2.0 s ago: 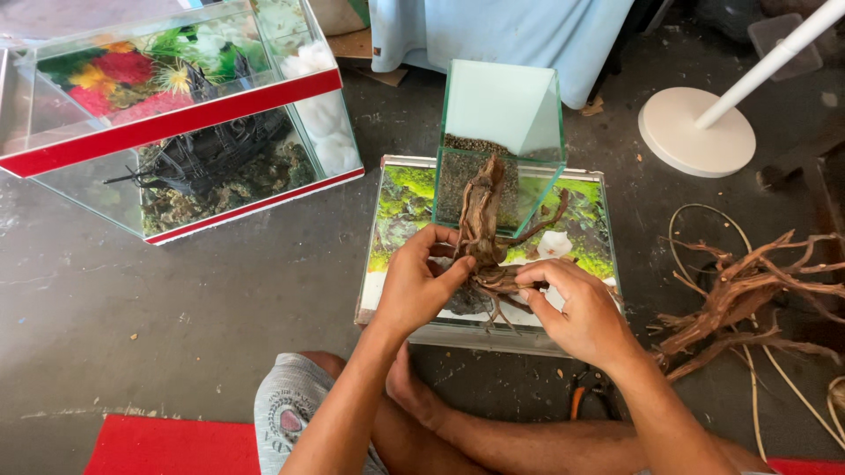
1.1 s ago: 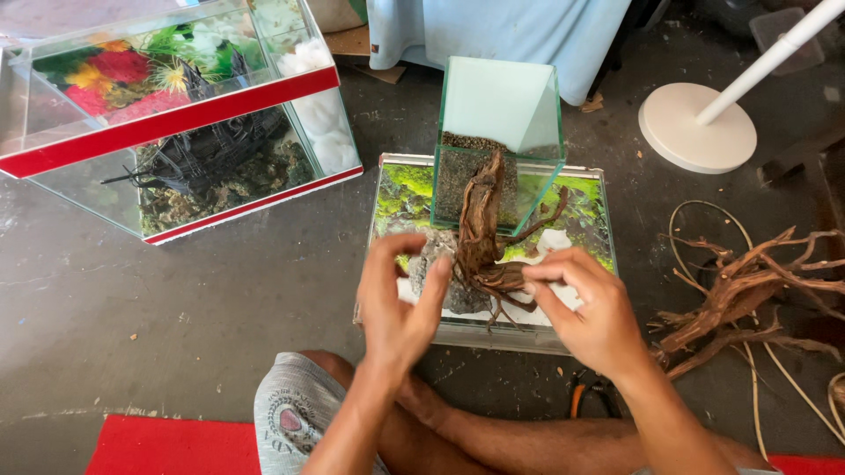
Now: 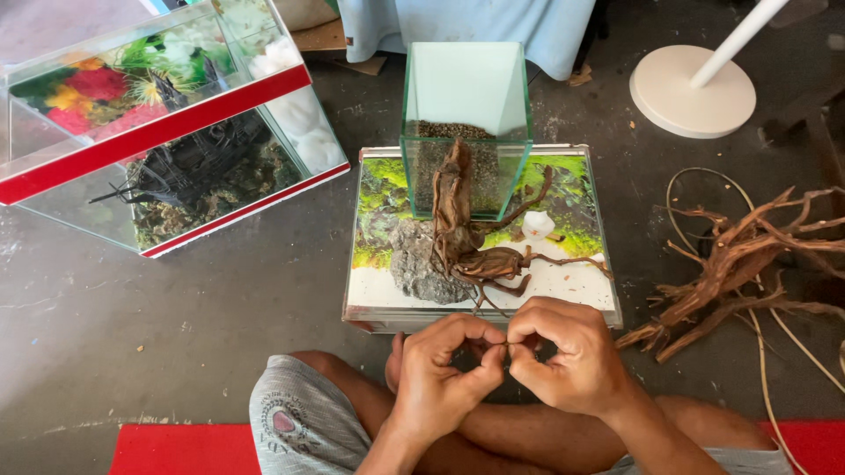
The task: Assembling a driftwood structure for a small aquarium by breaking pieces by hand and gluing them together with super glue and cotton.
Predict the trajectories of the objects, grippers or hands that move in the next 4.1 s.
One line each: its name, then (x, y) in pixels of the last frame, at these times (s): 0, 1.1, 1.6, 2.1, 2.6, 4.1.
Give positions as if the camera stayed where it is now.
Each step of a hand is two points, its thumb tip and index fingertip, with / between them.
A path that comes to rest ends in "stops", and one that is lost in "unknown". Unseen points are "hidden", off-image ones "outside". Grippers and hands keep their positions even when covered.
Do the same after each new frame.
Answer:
small tan cotton filter: (507, 346) hidden hidden (389, 283) stops
left hand: (500, 349)/(500, 342) (493, 399)/(479, 395) (386, 280)/(391, 275) (405, 265)/(395, 243) (453, 256)/(426, 242) (449, 248)/(441, 247)
right hand: (516, 341)/(519, 353) (508, 354)/(501, 367) (554, 299)/(565, 301) (521, 285)/(518, 283) (474, 235)/(467, 230) (438, 209)/(449, 214)

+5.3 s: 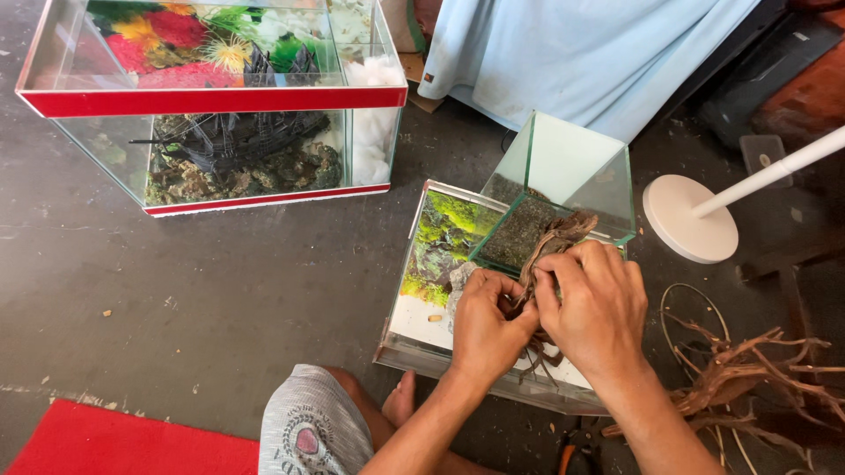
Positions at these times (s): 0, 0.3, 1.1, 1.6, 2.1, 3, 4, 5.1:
right hand: (541, 272)/(546, 273) (548, 273)/(551, 277) (545, 269)/(544, 275) (542, 281)/(537, 274) (543, 286)/(537, 267) (544, 274)/(546, 272) (513, 320)/(547, 265) (537, 314)/(535, 272)

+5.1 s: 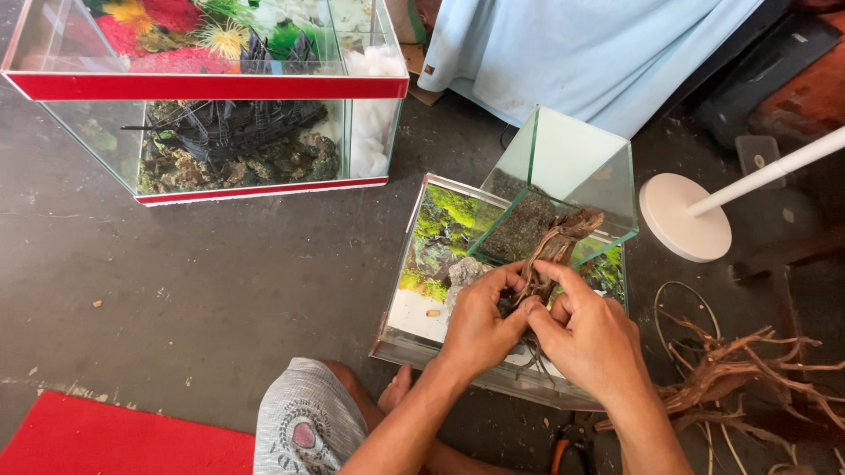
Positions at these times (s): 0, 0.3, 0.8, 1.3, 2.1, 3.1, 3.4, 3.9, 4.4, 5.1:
driftwood structure: (547, 261) (547, 262) (546, 262) (545, 262) (543, 279) (541, 276) stops
white super glue bottle: (590, 295) (590, 295) (590, 295) (590, 295) (582, 300) (579, 292) (573, 286) stops
left hand: (532, 302)/(521, 296) (531, 302)/(520, 297) (534, 299)/(525, 257) (533, 298)/(524, 258) (533, 300)/(524, 258) (536, 299)/(512, 256) (535, 299)/(511, 260) stops
right hand: (537, 309)/(535, 267) (536, 311)/(534, 265) (535, 313)/(535, 265) (536, 312)/(536, 258) (574, 311)/(594, 286) (575, 309)/(584, 280) (569, 302)/(576, 275) stops

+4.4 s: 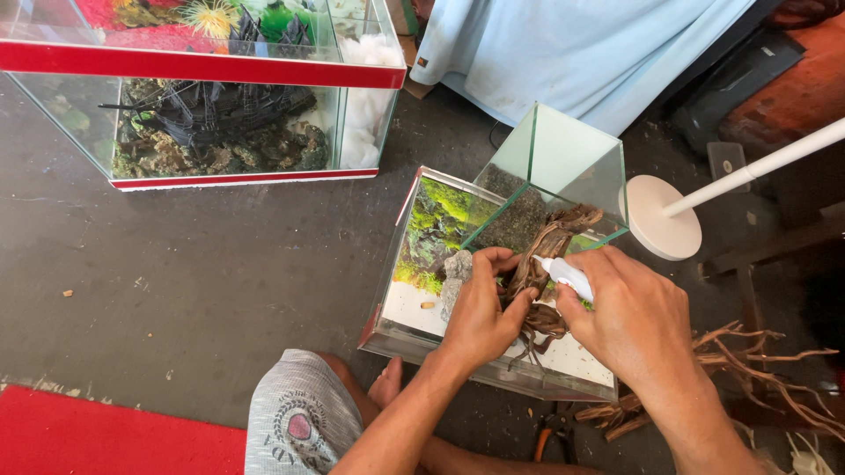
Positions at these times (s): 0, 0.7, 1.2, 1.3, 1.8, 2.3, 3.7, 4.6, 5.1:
white super glue bottle: (568, 276) (567, 275) (562, 274) (563, 273) (563, 276) (563, 274) (603, 289) (614, 295) (614, 295)
left hand: (532, 292)/(508, 258) (532, 292)/(508, 258) (531, 291)/(508, 258) (529, 291)/(507, 257) (531, 292)/(508, 256) (530, 291)/(508, 257) (530, 291)/(511, 244) stops
right hand: (567, 289)/(569, 264) (567, 289)/(568, 265) (562, 289)/(564, 263) (564, 287)/(564, 263) (561, 290)/(567, 268) (561, 288)/(566, 265) (596, 294)/(614, 282) (605, 302)/(659, 281) (566, 335)/(581, 309)

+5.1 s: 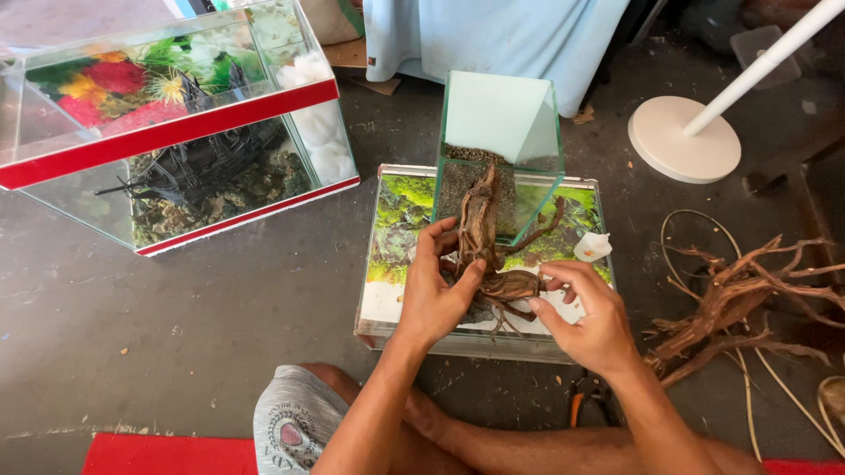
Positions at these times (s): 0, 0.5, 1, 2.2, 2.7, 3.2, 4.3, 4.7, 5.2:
driftwood structure: (478, 240) (478, 238) (479, 245) (472, 269) (471, 267) (476, 264) (468, 247) (465, 246) (459, 245)
left hand: (477, 263)/(453, 220) (482, 268)/(450, 222) (488, 195)/(482, 144) (468, 178)/(449, 160) (466, 177)/(446, 167) (472, 182)/(464, 155) (472, 187)/(471, 154) (466, 199)/(461, 151) (457, 309)/(419, 261)
right hand: (534, 301)/(541, 271) (529, 300)/(530, 277) (527, 297)/(531, 274) (556, 331)/(555, 300) (559, 329)/(559, 299) (551, 335)/(554, 304) (521, 304)/(525, 284) stops

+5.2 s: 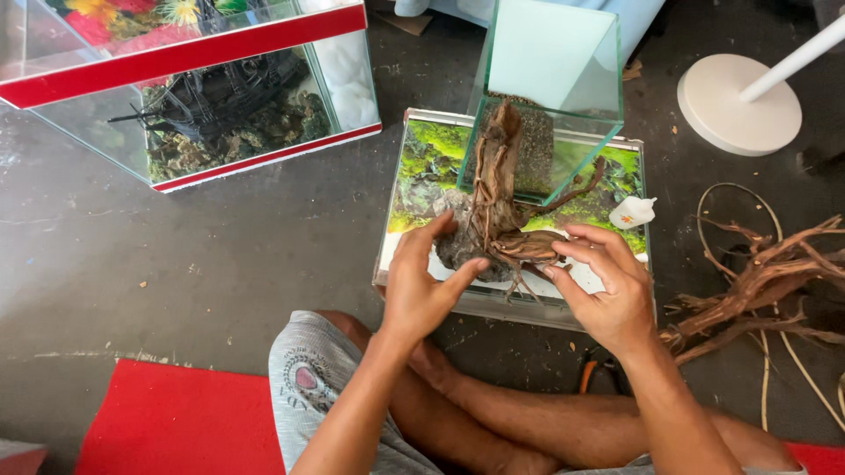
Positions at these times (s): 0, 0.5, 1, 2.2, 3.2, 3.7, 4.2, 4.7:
short driftwood twig: (565, 262) (565, 262) (565, 262) (553, 276) (571, 239) (547, 216) (541, 217) (489, 181)
left hand: (485, 266)/(448, 212) (488, 253)/(471, 216) (483, 246)/(473, 215) (493, 254)/(472, 210) (478, 244)/(473, 208) stops
right hand: (550, 263)/(557, 246) (550, 268)/(557, 247) (543, 301)/(544, 293) (565, 292)/(564, 269) (604, 246)/(608, 241) (555, 235)/(565, 204) (553, 225)/(551, 204) (512, 217)/(500, 206)

